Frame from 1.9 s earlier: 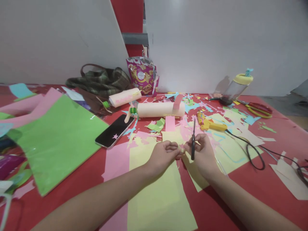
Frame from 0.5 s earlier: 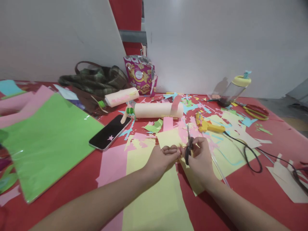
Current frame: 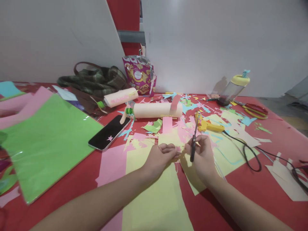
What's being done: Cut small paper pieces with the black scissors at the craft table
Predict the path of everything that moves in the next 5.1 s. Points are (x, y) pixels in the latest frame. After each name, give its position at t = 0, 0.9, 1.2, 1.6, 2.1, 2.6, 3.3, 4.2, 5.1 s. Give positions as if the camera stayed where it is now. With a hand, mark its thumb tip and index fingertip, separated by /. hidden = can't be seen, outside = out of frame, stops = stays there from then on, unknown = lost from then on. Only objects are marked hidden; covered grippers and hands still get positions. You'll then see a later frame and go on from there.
black scissors: (194, 142) (189, 145) (190, 143) (190, 143) (188, 146) (189, 145) stops
right hand: (186, 145)/(196, 142) (182, 150)/(192, 143) (183, 149)/(192, 143) (183, 149)/(192, 143) (180, 152)/(191, 145) (181, 151)/(192, 144) (183, 149)/(192, 144) (180, 152)/(191, 144) (182, 152)/(192, 144)

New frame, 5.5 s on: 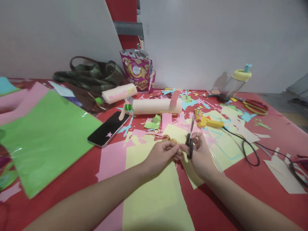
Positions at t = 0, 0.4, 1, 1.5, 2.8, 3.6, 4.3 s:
black scissors: (191, 140) (191, 141) (178, 148) (176, 150) (175, 154) (174, 158) (184, 147)
small pink and yellow paper piece: (180, 150) (178, 150) (160, 125) (168, 137) (165, 136) (160, 142) (173, 156)
pale yellow paper offcut: (175, 133) (174, 133) (160, 118) hidden (171, 132) stops
left hand: (181, 146)/(181, 152) (181, 147)/(180, 156) (162, 123)/(160, 131) (169, 135)/(164, 144) (168, 136)/(161, 149) (160, 145)/(153, 157) (174, 155)/(166, 166)
right hand: (182, 145)/(193, 140) (182, 146)/(192, 141) (180, 149)/(178, 152) (184, 155)/(177, 152) (178, 160)/(179, 156) (175, 166)/(179, 158) (175, 155)/(185, 147)

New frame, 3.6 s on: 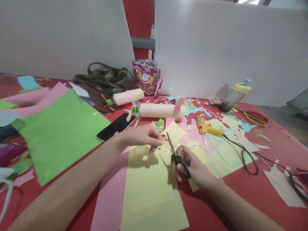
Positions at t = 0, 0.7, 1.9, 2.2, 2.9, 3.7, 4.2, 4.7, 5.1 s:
black scissors: (176, 158) (186, 149) (186, 148) (181, 152) (178, 150) (176, 157) stops
small pink and yellow paper piece: (165, 142) (175, 157) (176, 154) (175, 161) (167, 138) (172, 140) stops
left hand: (164, 145)/(157, 155) (176, 156)/(168, 166) (174, 152)/(175, 156) (171, 162)/(169, 168) (168, 136)/(161, 144) (170, 139)/(160, 146) stops
right hand: (177, 164)/(180, 159) (177, 156)/(186, 149) (178, 155)/(188, 147) (173, 166)/(183, 152) (180, 156)/(181, 150) (195, 177)/(177, 156) (194, 173)/(176, 155) stops

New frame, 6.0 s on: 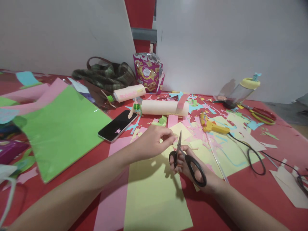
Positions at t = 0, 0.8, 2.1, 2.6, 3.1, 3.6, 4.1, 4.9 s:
left hand: (175, 137)/(167, 146) (175, 137)/(169, 146) (173, 137)/(166, 146) (173, 136)/(164, 144) (176, 137)/(169, 146) (175, 135)/(168, 146) (176, 137)/(171, 147) (175, 139)/(171, 151)
right hand: (202, 175)/(183, 156) (202, 177)/(183, 156) (195, 175)/(182, 157) (191, 171)/(182, 156) (195, 171)/(182, 155) (191, 159)/(182, 153) (185, 161)/(181, 151) (181, 164)/(175, 157)

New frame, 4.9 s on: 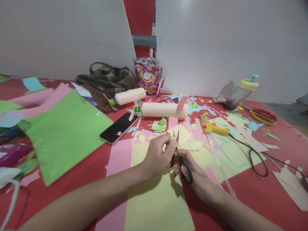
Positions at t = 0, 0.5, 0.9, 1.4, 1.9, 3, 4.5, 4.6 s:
black scissors: (179, 156) (179, 158) (179, 158) (179, 156) (195, 148) (196, 147) (182, 155) (181, 155)
small pink and yellow paper piece: (176, 142) (176, 143) (176, 144) (175, 143) (183, 155) (182, 155) (175, 140) (174, 140)
left hand: (175, 140)/(171, 152) (175, 143)/(171, 154) (175, 143)/(171, 154) (173, 141)/(169, 152) (183, 155)/(175, 163) (183, 152)/(179, 161) (174, 139)/(170, 149) (174, 138)/(170, 149)
right hand: (182, 165)/(175, 158) (179, 167)/(174, 159) (178, 167)/(175, 162) (178, 165)/(181, 159) (186, 155)/(196, 148) (185, 155)/(197, 147) (191, 163)/(183, 154) (191, 163)/(183, 154)

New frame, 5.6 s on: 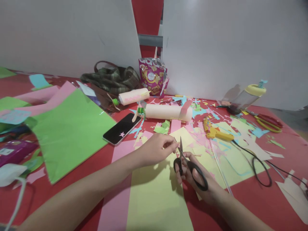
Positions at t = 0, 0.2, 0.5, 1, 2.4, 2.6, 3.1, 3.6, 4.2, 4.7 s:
small pink and yellow paper piece: (178, 146) (178, 146) (177, 145) (176, 146) (180, 147) (181, 148) (181, 148) (181, 149) (182, 150) (182, 151)
left hand: (178, 144)/(172, 154) (178, 144)/(170, 153) (177, 144)/(170, 154) (176, 146)/(166, 153) (180, 145)/(177, 158) (181, 146)/(178, 159) (181, 146)/(176, 160) (182, 147)/(176, 160) (183, 149)/(180, 165) (183, 150)/(180, 165)

